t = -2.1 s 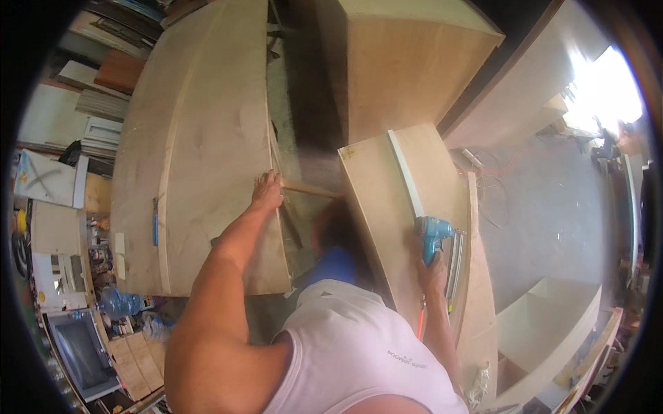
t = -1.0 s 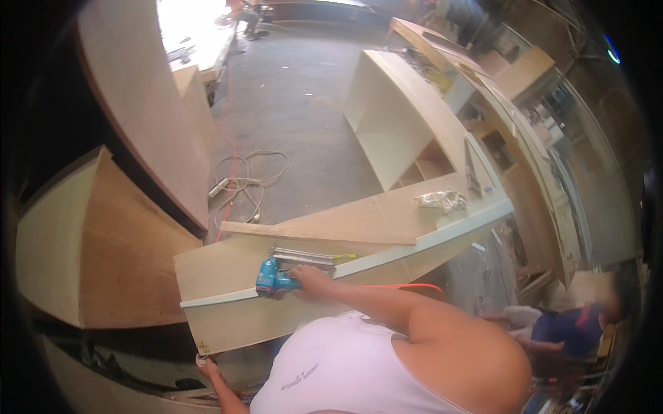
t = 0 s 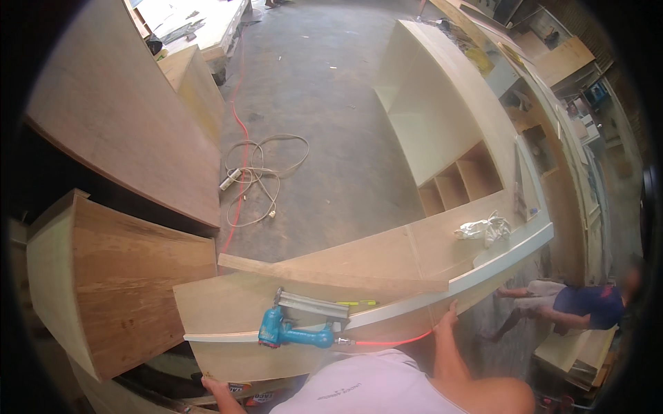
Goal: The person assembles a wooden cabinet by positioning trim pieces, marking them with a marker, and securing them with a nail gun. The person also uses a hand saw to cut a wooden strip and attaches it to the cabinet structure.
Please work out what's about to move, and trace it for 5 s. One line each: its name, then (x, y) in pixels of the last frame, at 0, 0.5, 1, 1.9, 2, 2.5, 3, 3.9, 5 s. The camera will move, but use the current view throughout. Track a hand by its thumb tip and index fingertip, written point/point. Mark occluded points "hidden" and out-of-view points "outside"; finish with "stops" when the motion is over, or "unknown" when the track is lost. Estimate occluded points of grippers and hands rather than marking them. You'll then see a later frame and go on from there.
long light plywood cabinet: (352, 300) (337, 290) (330, 286) (320, 309) (315, 318) (297, 334) stops
left hand: (203, 373)/(207, 364) (212, 353)/(214, 345) (221, 352)/(227, 346) (231, 357)/(234, 351) (238, 362)/(238, 355) (223, 358)/(231, 356) (215, 379)/(220, 373) (216, 364)/(213, 357) (220, 364)/(226, 369)
right hand: (456, 298)/(445, 305) (461, 282)/(450, 288) (470, 278)/(466, 292) (414, 332)/(419, 335) (370, 358)/(374, 358) (242, 358)/(237, 355) (239, 359)/(238, 357) (242, 352)/(241, 346) (248, 352)/(246, 348)

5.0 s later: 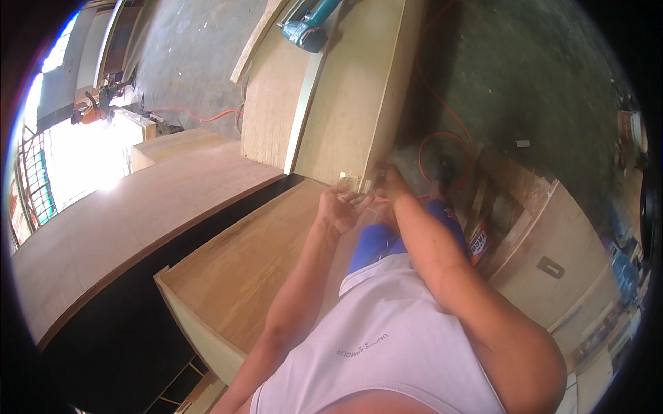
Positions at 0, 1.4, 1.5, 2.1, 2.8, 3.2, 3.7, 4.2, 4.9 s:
blue pneumatic nail gun: (310, 23) (310, 23) (310, 23) (316, 15) (603, 104) (473, 204) (392, 183) (383, 186) (389, 189)
orange air hose: (430, 140) (430, 140) (430, 140) outside (505, 74) (410, 255) (369, 250) (373, 241) (383, 247)
left hand: (347, 184)/(362, 185) (361, 179)/(370, 179) (366, 176)/(371, 176) (364, 176)/(376, 178) (372, 193)/(376, 192) (350, 179)/(362, 184) (347, 179)/(353, 181) (368, 178)/(373, 166) (369, 191)/(382, 180)
right hand: (377, 161)/(372, 163) (401, 142)/(406, 139) (417, 117)/(421, 111) (336, 24)/(321, 16) (561, 79)/(565, 68) (460, 189)/(462, 193) (378, 172)/(391, 174) (376, 167)/(382, 163) (378, 176)/(387, 171)

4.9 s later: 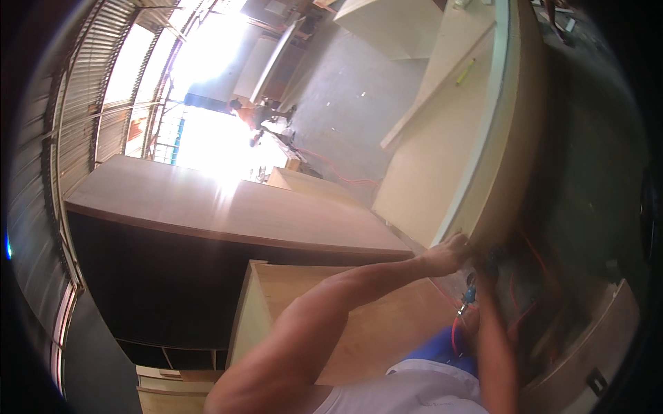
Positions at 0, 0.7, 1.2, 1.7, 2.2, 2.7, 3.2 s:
blue pneumatic nail gun: (480, 273) (485, 306) (477, 299) (477, 296) (478, 296) (520, 309) (586, 285)
orange air hose: (456, 333) (523, 306) (522, 304) (523, 302) (529, 304) (486, 355) (509, 325)
left hand: (461, 266)/(474, 258) (447, 269)/(462, 259) (444, 269)/(461, 256) (445, 268)/(462, 255) (445, 265)/(460, 254) (449, 264)/(460, 251) (462, 244)/(467, 236)
right hand: (473, 259)/(482, 258) (478, 319)/(488, 303) (467, 309)/(477, 300) (470, 306)/(480, 298) (467, 305)/(476, 296) (516, 314)/(516, 313) (582, 283)/(584, 268)

